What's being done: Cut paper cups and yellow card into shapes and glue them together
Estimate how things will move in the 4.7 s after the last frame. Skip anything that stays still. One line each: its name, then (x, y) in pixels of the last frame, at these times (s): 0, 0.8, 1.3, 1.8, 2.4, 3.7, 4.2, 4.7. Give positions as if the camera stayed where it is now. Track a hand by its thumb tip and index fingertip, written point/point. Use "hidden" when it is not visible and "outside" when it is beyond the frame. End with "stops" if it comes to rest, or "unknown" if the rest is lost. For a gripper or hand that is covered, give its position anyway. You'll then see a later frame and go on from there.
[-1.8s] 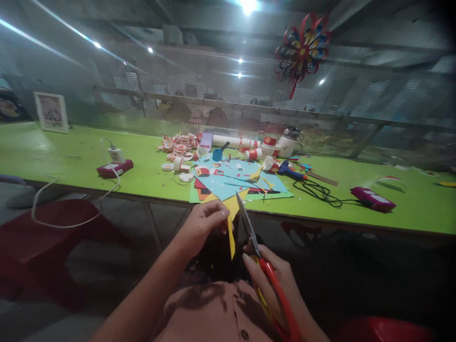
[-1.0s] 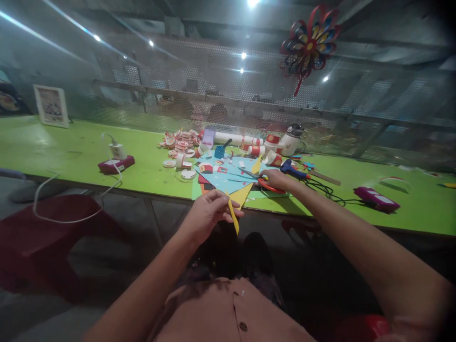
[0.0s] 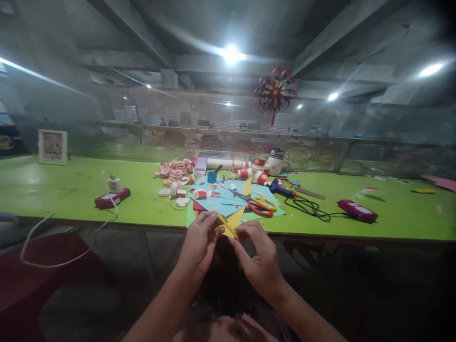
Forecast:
small yellow card cutout: (229, 228) (238, 254) (243, 254) (243, 259) (234, 243) (238, 246) (240, 245) (239, 249)
left hand: (220, 213)/(217, 216) (239, 252)/(242, 255) unknown
right hand: (236, 239)/(235, 235) (242, 253)/(247, 261) (242, 261)/(246, 263) (247, 244)/(251, 252) (235, 221)/(237, 228) (240, 224)/(243, 236) (243, 217)/(244, 227) (242, 219)/(243, 234)

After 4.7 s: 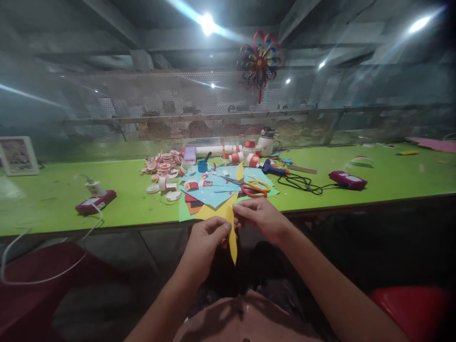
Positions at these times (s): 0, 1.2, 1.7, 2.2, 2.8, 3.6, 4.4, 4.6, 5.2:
small yellow card cutout: (232, 237) (217, 214) (237, 198) (219, 175) (223, 173) hidden (221, 182) stops
black pen with blue tip: (207, 158) (207, 158) (207, 158) (207, 158) (207, 158) (207, 158) (207, 158) (206, 156) (206, 149)
left hand: (233, 224)/(234, 234) (199, 231)/(203, 223) unknown
right hand: (232, 206)/(236, 221) (215, 220)/(222, 230) (235, 201)/(239, 211) (218, 179)/(224, 187) (222, 174)/(226, 177) (228, 180)/(232, 188) (212, 155)/(213, 156) (206, 155)/(206, 155) (206, 145)/(208, 147)

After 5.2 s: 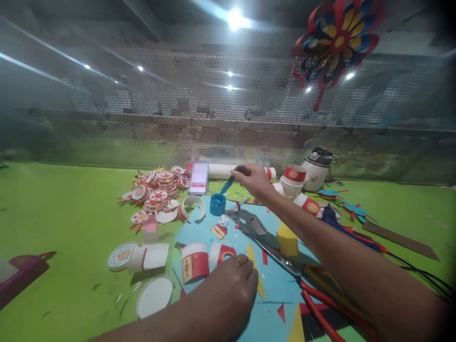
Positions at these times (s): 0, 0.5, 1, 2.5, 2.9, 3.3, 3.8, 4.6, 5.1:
small yellow card cutout: (256, 272) (256, 271) (256, 272) (258, 274) (262, 283) (262, 284) (263, 290) stops
black pen with blue tip: (229, 181) (234, 183) (230, 188) (291, 232) (285, 241) (280, 244) (285, 240) (298, 267) (288, 267)
left hand: (251, 288)/(258, 290) (251, 287)/(256, 293) (249, 290)/(255, 294) (253, 289)/(261, 289) (250, 301)/(265, 286) (241, 299)/(261, 284) (249, 308)/(265, 287) outside/(277, 329) (272, 333)/(278, 329)
right hand: (230, 174)/(232, 177) (235, 173)/(236, 177) (236, 183)/(231, 184) (298, 222)/(297, 224) (288, 239)/(288, 236) (283, 244)/(283, 240) (290, 235)/(290, 234) (302, 259)/(303, 259) (293, 264)/(294, 264)

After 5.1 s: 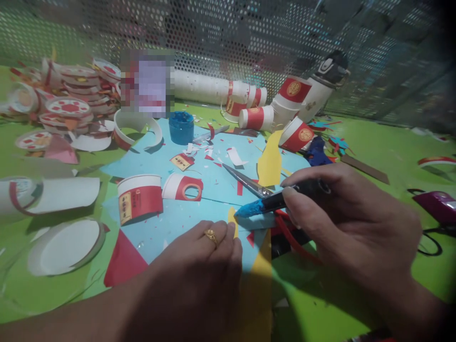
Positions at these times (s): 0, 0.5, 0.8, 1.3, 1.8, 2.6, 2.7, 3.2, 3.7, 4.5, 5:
black pen with blue tip: (278, 200) (277, 200) (276, 199) (276, 198) (273, 197) (281, 203) (278, 203) (273, 203) (271, 203) (267, 197) (265, 199)
left hand: (238, 271)/(244, 257) (235, 272)/(240, 258) (235, 275)/(238, 261) (237, 276)/(234, 259) (236, 278)/(231, 265) (234, 276)/(236, 256) (235, 279)/(237, 257) (232, 276)/(236, 258) (234, 277)/(231, 267) (237, 279)/(238, 258) (233, 274)/(234, 256)
right hand: (284, 196)/(287, 195) (282, 196)/(284, 193) (280, 194)/(283, 193) (280, 192)/(282, 191) (272, 191)/(279, 191) (280, 195)/(290, 194) (278, 195)/(285, 193) (271, 199)/(282, 194) (269, 199)/(278, 193) (268, 189)/(278, 189) (261, 188)/(277, 201)

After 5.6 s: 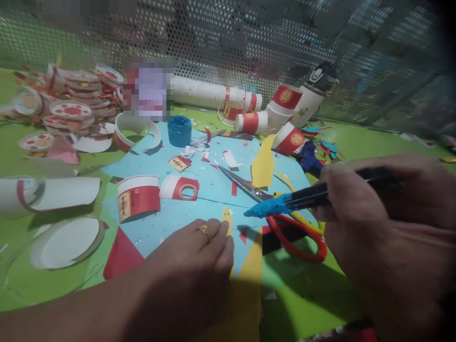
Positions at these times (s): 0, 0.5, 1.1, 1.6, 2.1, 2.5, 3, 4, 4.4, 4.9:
small yellow card cutout: (229, 224) (229, 231) (228, 243) (227, 242) (222, 234) (229, 256) (231, 231) hidden hidden hidden
black pen with blue tip: (313, 197) (294, 206) (290, 109) (185, 107) (191, 108) stops
left hand: (220, 268)/(225, 257) (216, 269)/(228, 249) (223, 272)/(224, 267) (222, 273)/(220, 262) (222, 266)/(215, 270) (217, 219)/(221, 220) (225, 241)/(214, 235) unknown
right hand: (327, 167)/(330, 181) (308, 177)/(316, 196) (326, 48)/(316, 78) (182, 83)/(188, 84) (251, 176)/(252, 190) (236, 265)/(243, 256) (232, 246)/(237, 241) unknown

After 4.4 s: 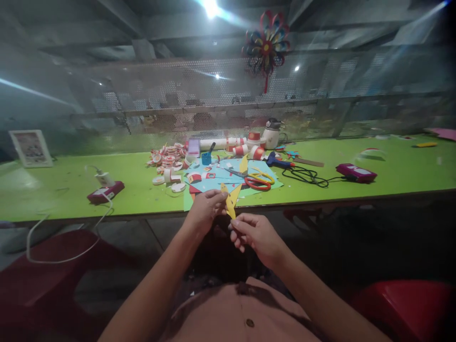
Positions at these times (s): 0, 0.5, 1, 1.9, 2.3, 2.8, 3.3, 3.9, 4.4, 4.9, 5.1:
small yellow card cutout: (229, 205) (228, 206) (226, 213) (224, 222) (224, 225) (223, 226) stops
left hand: (232, 194)/(228, 197) (231, 196)/(226, 202) (228, 201)/(224, 208) (222, 212)/(223, 218) (223, 214)/(223, 221) (221, 214)/(221, 223) (221, 215)/(220, 222) (223, 217)/(222, 223) (225, 220)/(223, 225) (225, 220)/(225, 224) (227, 221)/(227, 227)
right hand: (232, 221)/(233, 230) (232, 221)/(232, 232) (229, 231)/(229, 240) (227, 227)/(226, 235) (224, 232)/(227, 241) (222, 234)/(225, 243) (223, 235)/(226, 245) (221, 234)/(226, 244) (222, 236)/(225, 244) (231, 218)/(231, 226) (228, 216)/(228, 222)

